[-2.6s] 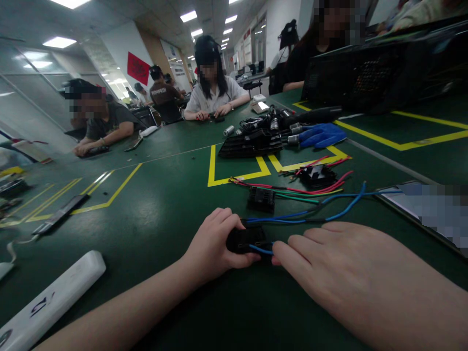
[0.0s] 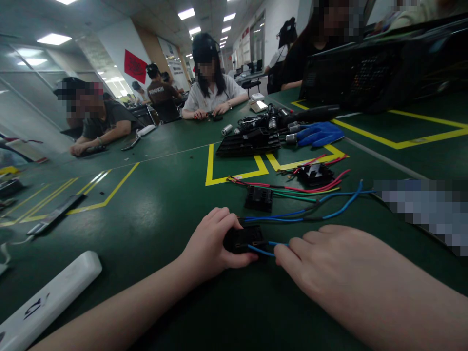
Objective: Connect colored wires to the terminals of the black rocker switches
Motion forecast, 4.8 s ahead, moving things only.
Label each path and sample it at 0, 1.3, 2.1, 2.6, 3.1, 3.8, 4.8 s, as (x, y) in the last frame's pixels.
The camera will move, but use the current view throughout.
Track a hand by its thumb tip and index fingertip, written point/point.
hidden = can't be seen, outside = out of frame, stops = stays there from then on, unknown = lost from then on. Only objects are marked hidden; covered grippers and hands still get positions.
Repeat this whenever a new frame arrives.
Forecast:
right hand: (290, 261)/(288, 271) (299, 271)/(292, 278) (298, 270)/(292, 277) (300, 267)/(288, 272) (290, 256)/(288, 266) (287, 255)/(286, 268) (295, 262)/(293, 272)

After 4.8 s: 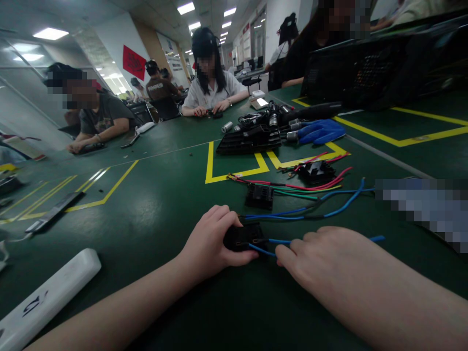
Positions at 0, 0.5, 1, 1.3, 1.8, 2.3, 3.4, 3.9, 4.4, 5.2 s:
blue wire: (268, 253) (266, 249) (263, 248) (269, 255) (263, 249) (268, 253) (261, 244) (264, 257) (262, 241) (259, 241)
right hand: (296, 261)/(294, 270) (292, 261)/(286, 268) (293, 254)/(287, 263) (299, 264)/(291, 272) (287, 253)/(286, 266) (292, 260)/(291, 270) (293, 248)/(287, 258) (297, 274)/(293, 283) (290, 245)/(286, 252) (297, 242)/(275, 237)

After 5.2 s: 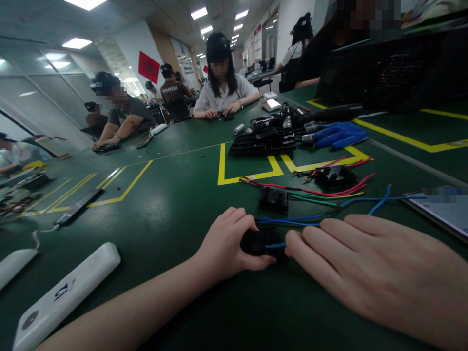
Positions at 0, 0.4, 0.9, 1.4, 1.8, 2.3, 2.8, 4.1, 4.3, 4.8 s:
blue wire: (279, 246) (292, 259) (285, 248) (289, 262) (288, 249) (309, 232) stops
blue wire: (337, 252) (337, 252) (337, 252) (337, 252) (337, 252) (337, 252) (300, 249) (297, 250) (301, 245) (298, 249)
right hand: (322, 249)/(295, 243) (339, 268)/(307, 263) (333, 253)/(302, 246) (324, 271)/(303, 265) (329, 257)/(304, 254) (304, 230)/(289, 216) (335, 251)/(309, 251) (306, 251)/(314, 262) (319, 248)/(315, 255) (305, 250)/(316, 263)

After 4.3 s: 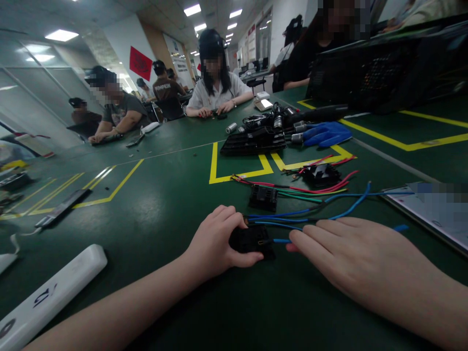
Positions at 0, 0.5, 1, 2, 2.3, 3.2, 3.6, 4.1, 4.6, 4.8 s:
right hand: (301, 242)/(299, 250) (291, 245)/(300, 257) (297, 242)/(301, 253) (293, 244)/(301, 256) (297, 242)/(301, 253) (298, 240)/(299, 246) (289, 241)/(297, 250) (299, 241)/(300, 249) (292, 240)/(299, 250) (299, 241)/(301, 251)

